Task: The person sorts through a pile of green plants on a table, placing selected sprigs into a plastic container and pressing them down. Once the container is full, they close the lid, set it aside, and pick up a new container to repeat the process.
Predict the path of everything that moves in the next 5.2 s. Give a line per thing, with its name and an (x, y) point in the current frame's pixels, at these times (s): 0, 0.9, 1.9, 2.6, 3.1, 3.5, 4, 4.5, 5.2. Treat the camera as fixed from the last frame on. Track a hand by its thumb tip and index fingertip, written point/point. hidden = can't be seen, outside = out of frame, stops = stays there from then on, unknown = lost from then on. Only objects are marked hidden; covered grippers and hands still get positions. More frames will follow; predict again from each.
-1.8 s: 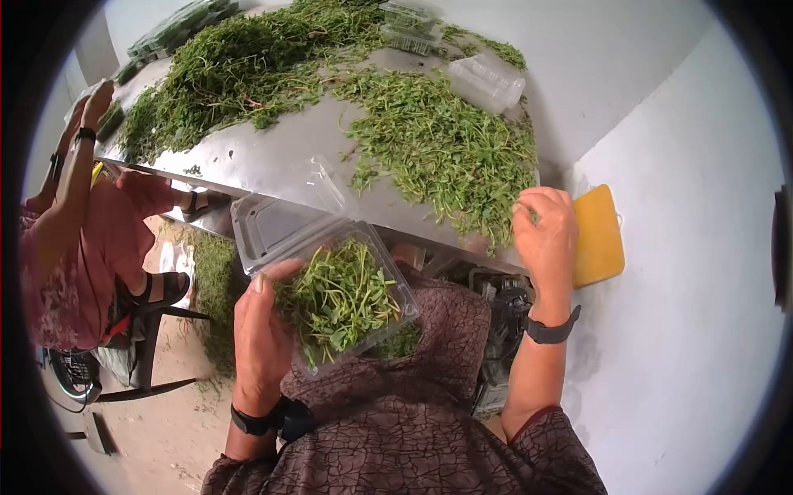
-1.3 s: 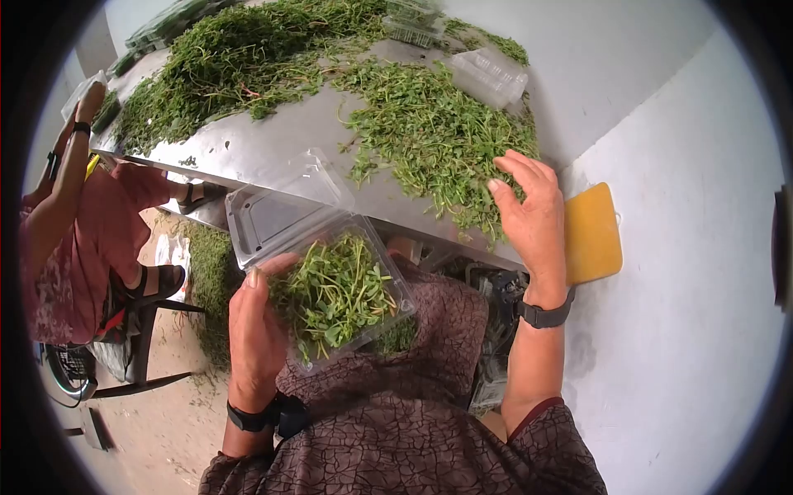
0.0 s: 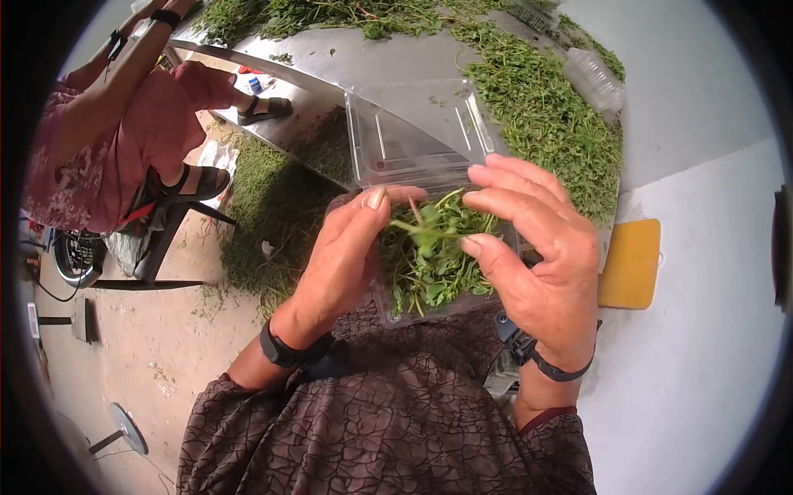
clear plastic clamshell container of greens: (428, 210) (429, 207) (425, 195) (425, 197) (436, 197) (440, 198) (447, 213) (437, 208) (437, 209)
long-stemmed leafy sprig: hidden hidden (609, 135) (641, 118) (655, 109) (665, 118) (616, 182) (479, 240) (461, 243)
left hand: (383, 194)/(424, 198) (364, 191)/(405, 190) (357, 185)/(398, 188) (361, 184)/(405, 187) (374, 182)/(419, 189) (385, 187)/(420, 185) (403, 191)/(434, 201) (386, 183)/(433, 195) (389, 188)/(428, 195)
right hand: (479, 234)/(479, 201) (502, 258)/(503, 239) (604, 143)/(603, 138) (641, 132)/(636, 123) (655, 122)/(649, 114) (663, 136)/(656, 124) (624, 201)/(615, 171) (511, 244)/(502, 221) (463, 319)/(453, 269)

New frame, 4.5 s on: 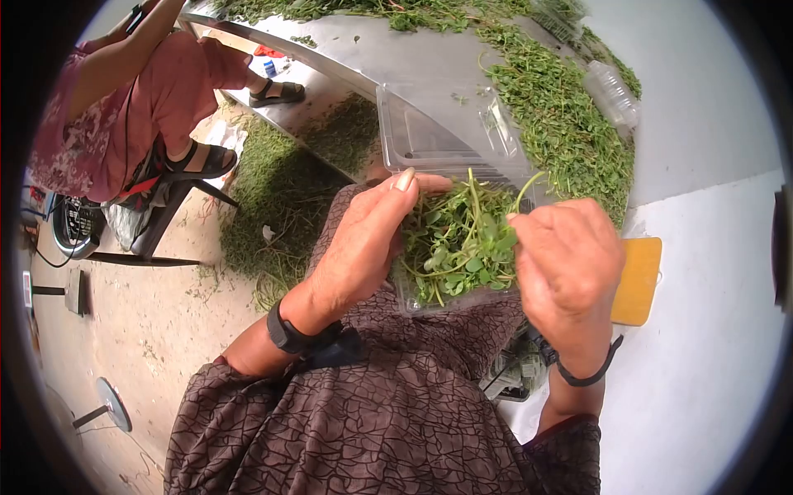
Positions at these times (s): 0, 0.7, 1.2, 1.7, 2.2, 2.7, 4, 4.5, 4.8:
clear plastic clamshell container of greens: (456, 204) (456, 205) (454, 217) (462, 219) (461, 227) (463, 231) (458, 227) (455, 221) (453, 217)
long-stemmed leafy sprig: (496, 240) (479, 241) (484, 244) (491, 253) (489, 261) hidden hidden hidden hidden
left hand: (409, 173)/(451, 191) (410, 178)/(446, 190) (406, 186)/(449, 198) (420, 197)/(453, 203) (415, 205)/(459, 215) (418, 207)/(461, 218) (412, 201)/(451, 212) (411, 203)/(452, 209) (406, 199)/(445, 208)
right hand: (527, 247)/(521, 223) (473, 319)/(471, 266) (462, 310)/(475, 278) (553, 236)/(552, 187) (537, 242)/(542, 229) (525, 252)/(533, 239) (543, 237)/(544, 228) (516, 246)/(522, 243) (518, 244)/(521, 244)

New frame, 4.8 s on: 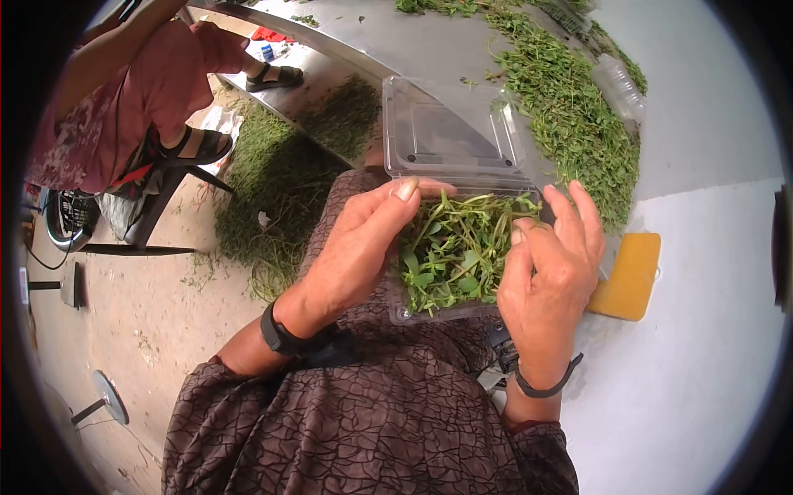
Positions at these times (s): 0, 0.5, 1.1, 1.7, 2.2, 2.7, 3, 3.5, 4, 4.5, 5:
clear plastic clamshell container of greens: (460, 208) (462, 208) (453, 200) (465, 169) (463, 164) (467, 171) (460, 150) (464, 155) (479, 176) (473, 182) (465, 174)
left hand: (409, 188)/(451, 198) (410, 190)/(452, 199) (405, 175)/(446, 185) (432, 143)/(472, 156) (415, 112)/(461, 127) (433, 135)/(461, 158) (404, 110)/(452, 127) (409, 114)/(455, 130) (418, 137)/(460, 156) (416, 131)/(470, 158) (415, 120)/(461, 147)
right hand: (526, 239)/(529, 238) (528, 229)/(536, 199) (552, 233)/(547, 193) (458, 220)/(466, 174) (471, 236)/(484, 191) (471, 244)/(464, 220) (477, 294)/(495, 229) (472, 296)/(484, 239) (577, 212)/(594, 182) (572, 209)/(568, 190) (558, 191)/(558, 191)

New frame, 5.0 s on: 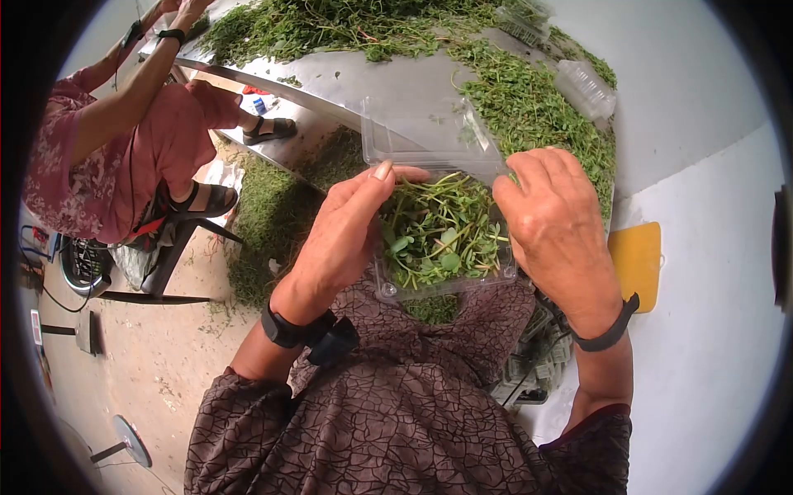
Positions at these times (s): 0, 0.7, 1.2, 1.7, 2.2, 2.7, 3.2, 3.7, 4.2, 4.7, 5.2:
clear plastic clamshell container of greens: (436, 200) (438, 195) (437, 198) (427, 190) (431, 181) (411, 108) (421, 86) stops
left hand: (386, 164)/(431, 178) (386, 161)/(434, 176) (387, 165)/(434, 179) (376, 159)/(420, 173) (375, 160)/(422, 174) (358, 88)/(394, 98) (371, 48)/(391, 66) (332, 58)/(362, 59) (337, 54)/(358, 55) (347, 40)/(356, 61) (350, 47)/(351, 64)
right hand: (519, 200)/(518, 200) (516, 203)/(518, 205) (506, 201)/(511, 205) (510, 204)/(514, 195) (493, 217)/(490, 213) (516, 212)/(525, 179) (525, 217)/(525, 205) (523, 215)/(523, 207) (520, 218)/(522, 209) (609, 167)/(613, 161) (592, 150)/(593, 156)

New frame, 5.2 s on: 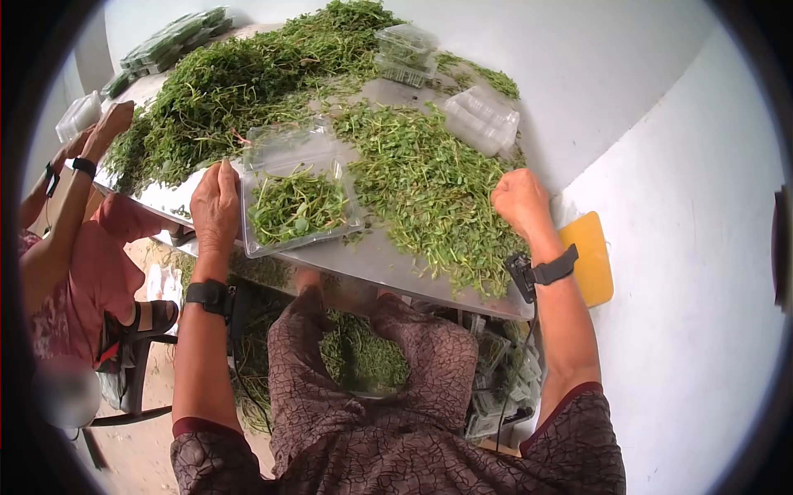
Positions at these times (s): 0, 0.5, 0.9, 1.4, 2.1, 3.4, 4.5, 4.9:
handful of green sprigs: (496, 196) (480, 183) (492, 169) (444, 150) (293, 80) (294, 203) stops
right hand: (497, 190)/(500, 196) (483, 190)/(490, 185) (499, 176)/(521, 189) (457, 157)/(464, 170) (321, 83)/(325, 87) (369, 188)/(358, 170) (380, 186)/(374, 179) (372, 197)/(367, 196)

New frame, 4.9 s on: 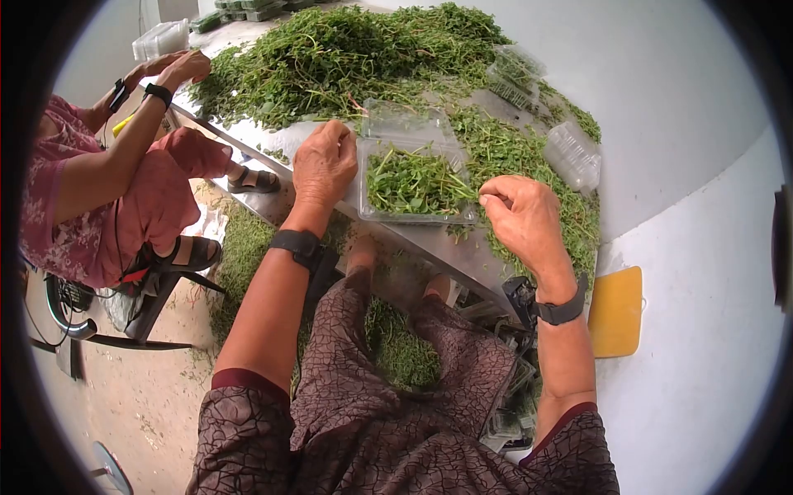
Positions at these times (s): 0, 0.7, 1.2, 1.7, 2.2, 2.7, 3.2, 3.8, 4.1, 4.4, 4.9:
handful of green sprigs: (436, 183) (436, 183) (436, 183) (436, 183) (412, 179) (411, 180) (418, 182) (426, 183) stops
right hand: (490, 199)/(484, 196) (478, 216)/(474, 199) (461, 206)/(461, 203) (452, 207)/(468, 210) (424, 203)/(428, 187) (423, 185)/(424, 156) (399, 192)/(399, 168) (448, 203)/(445, 179) (493, 236)/(489, 208) (493, 265)/(495, 241) (488, 260)/(491, 244)

